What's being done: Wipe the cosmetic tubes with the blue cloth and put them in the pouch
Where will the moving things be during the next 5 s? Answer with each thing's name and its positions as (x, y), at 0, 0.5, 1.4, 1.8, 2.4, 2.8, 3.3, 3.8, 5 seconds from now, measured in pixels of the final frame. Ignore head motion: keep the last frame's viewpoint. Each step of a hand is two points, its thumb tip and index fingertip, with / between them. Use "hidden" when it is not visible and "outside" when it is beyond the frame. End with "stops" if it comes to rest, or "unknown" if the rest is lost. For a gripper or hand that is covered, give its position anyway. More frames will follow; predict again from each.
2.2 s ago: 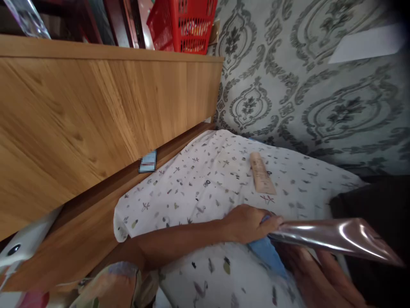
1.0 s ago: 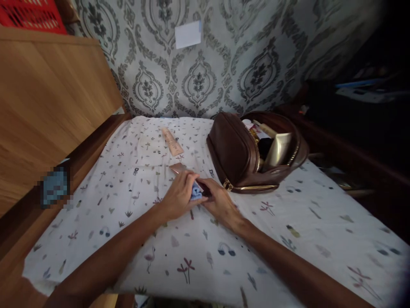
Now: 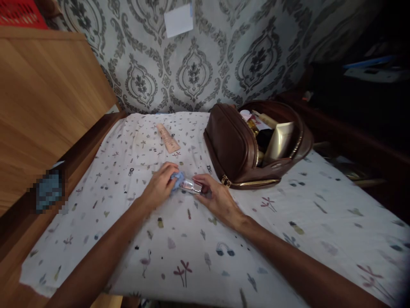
shiny rose-silver cosmetic tube: (187, 184) (183, 181) (182, 183) (179, 181) (176, 187) (176, 188) (172, 192) (192, 187) (177, 186)
blue cloth: (177, 180) (160, 176) (161, 173) (158, 173) (162, 177) (165, 175) (158, 184) (185, 185) (163, 180)
left hand: (173, 176)/(180, 175) (164, 170)/(165, 172) (158, 170)/(164, 170) (155, 167)/(161, 166) (158, 180)/(162, 179) (163, 171)/(169, 169) (162, 177)/(164, 184) (183, 183)/(188, 177) (165, 187)/(160, 186)
right hand: (196, 194)/(192, 179) (196, 189)/(195, 180) (194, 194)/(192, 184) (191, 190)/(194, 181) (191, 193)/(192, 182) (191, 193)/(193, 181) (189, 199)/(190, 186) (189, 195)/(194, 185) (191, 193)/(191, 176)

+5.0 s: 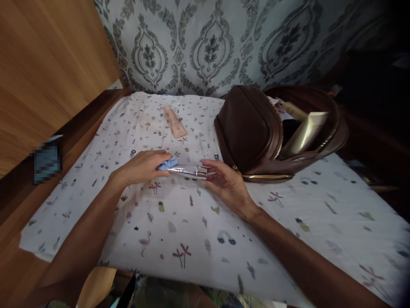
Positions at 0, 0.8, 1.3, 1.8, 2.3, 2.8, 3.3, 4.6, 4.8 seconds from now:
shiny rose-silver cosmetic tube: (183, 171) (201, 176) (186, 176) (184, 169) (186, 170) (189, 174) (190, 174) (286, 174) (341, 170)
blue cloth: (168, 163) (193, 173) (170, 171) (164, 165) (165, 168) (173, 175) (174, 166) (208, 161) (250, 143)
left hand: (170, 171)/(164, 169) (194, 181)/(196, 170) (172, 181)/(174, 170) (171, 171)/(172, 169) (171, 171)/(173, 170) (180, 180)/(174, 174) (190, 175)/(186, 159) (219, 177)/(228, 147) (274, 175)/(274, 132)
right hand: (199, 180)/(199, 162) (200, 175)/(200, 175) (204, 169)/(205, 177) (202, 176)/(202, 162) (203, 174)/(203, 165) (208, 170)/(205, 166) (208, 168)/(206, 171) (316, 199)/(316, 167) (392, 206)/outside

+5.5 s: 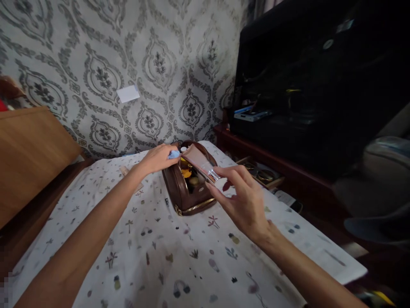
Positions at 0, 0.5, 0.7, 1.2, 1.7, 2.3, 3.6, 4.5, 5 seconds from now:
shiny rose-silver cosmetic tube: (200, 163) (190, 161) (185, 163) (184, 170) (183, 165) (181, 169) (173, 164) hidden hidden
peach cosmetic tube: (125, 171) (125, 171) (125, 171) (125, 171) (125, 171) (125, 171) (130, 177) (119, 241) (122, 242)
blue cloth: (174, 155) (174, 156) (173, 157) (173, 157) (173, 158) (171, 157) (130, 177) (143, 232) (97, 240)
left hand: (178, 158)/(177, 157) (175, 160)/(174, 159) (174, 160)/(173, 158) (174, 160)/(174, 157) (174, 161)/(174, 158) (176, 158)/(176, 157) (135, 184)/(125, 177) (146, 239)/(141, 228) (103, 242)/(103, 230)
right hand: (210, 180)/(211, 172) (197, 176)/(192, 175) (191, 176)/(187, 173) (191, 188)/(191, 190) (188, 178)/(182, 173) (190, 173)/(183, 173) (159, 211)/(151, 214) (148, 238)/(148, 232) (150, 239)/(143, 229)

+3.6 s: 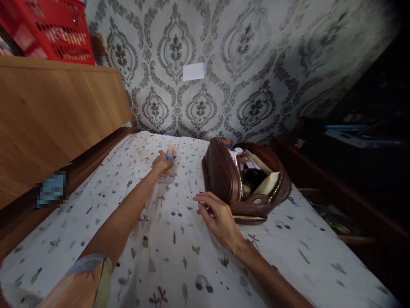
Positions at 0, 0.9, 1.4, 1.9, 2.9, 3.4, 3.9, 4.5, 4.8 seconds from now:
peach cosmetic tube: (170, 157) (155, 212) (158, 215) (161, 215) (169, 215) (167, 212) stops
blue cloth: (169, 157) (176, 214) (137, 201) (151, 207) (167, 209) (160, 209) (151, 201) (143, 198) (142, 198)
left hand: (172, 165)/(164, 154) (179, 222)/(173, 208) (141, 205)/(142, 194) (149, 211)/(154, 199) (170, 220)/(169, 200) (165, 216)/(165, 199) (154, 205)/(156, 192) (151, 202)/(153, 196) (152, 203)/(153, 198)
right hand: (201, 204)/(192, 203) (179, 222)/(180, 216) (181, 224)/(177, 211) (178, 221)/(180, 215) (182, 214)/(183, 208) (181, 217)/(182, 206) (182, 212)/(185, 207) (188, 213)/(188, 198) (189, 207)/(191, 199)

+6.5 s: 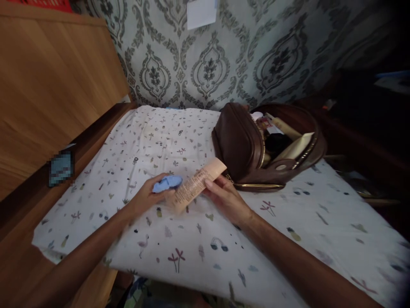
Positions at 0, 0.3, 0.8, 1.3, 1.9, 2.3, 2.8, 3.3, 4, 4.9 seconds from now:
peach cosmetic tube: (195, 186) (212, 218) (214, 230) (211, 220) (210, 192) (210, 216) (211, 189) (215, 202) (197, 190) (283, 123)
blue cloth: (167, 183) (185, 173) (192, 178) (188, 164) (221, 232) (200, 166) (217, 221) (198, 202) (166, 159) (252, 156)
left hand: (175, 189)/(174, 185) (191, 184)/(197, 165) (205, 176)/(187, 186) (192, 160)/(194, 167) (225, 252)/(236, 211) (205, 175)/(205, 152) (217, 234)/(221, 196) (225, 216)/(222, 198) (188, 163)/(170, 170) (297, 162)/(261, 171)
right hand: (205, 181)/(200, 178) (201, 188)/(194, 200) (192, 199)/(189, 208) (202, 180)/(186, 199) (210, 170)/(200, 182) (202, 178)/(195, 183) (211, 170)/(206, 178) (222, 169)/(211, 170) (224, 195)/(227, 185) (297, 83)/(302, 85)

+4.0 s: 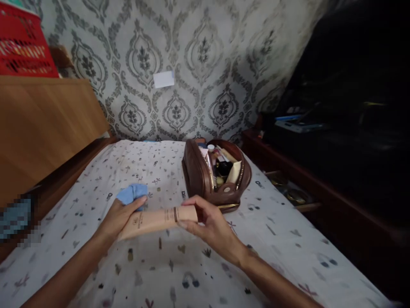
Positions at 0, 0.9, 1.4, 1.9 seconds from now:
peach cosmetic tube: (158, 221) (220, 156) (233, 124) (234, 148)
blue cloth: (132, 194) (192, 186) (174, 195) (172, 205)
left hand: (151, 195)/(137, 204) (216, 189)/(202, 197) (191, 197)/(183, 204) (188, 208)/(176, 214)
right hand: (176, 222)/(182, 212) (221, 131)/(223, 133) (239, 108)/(244, 103) (229, 151)/(239, 148)

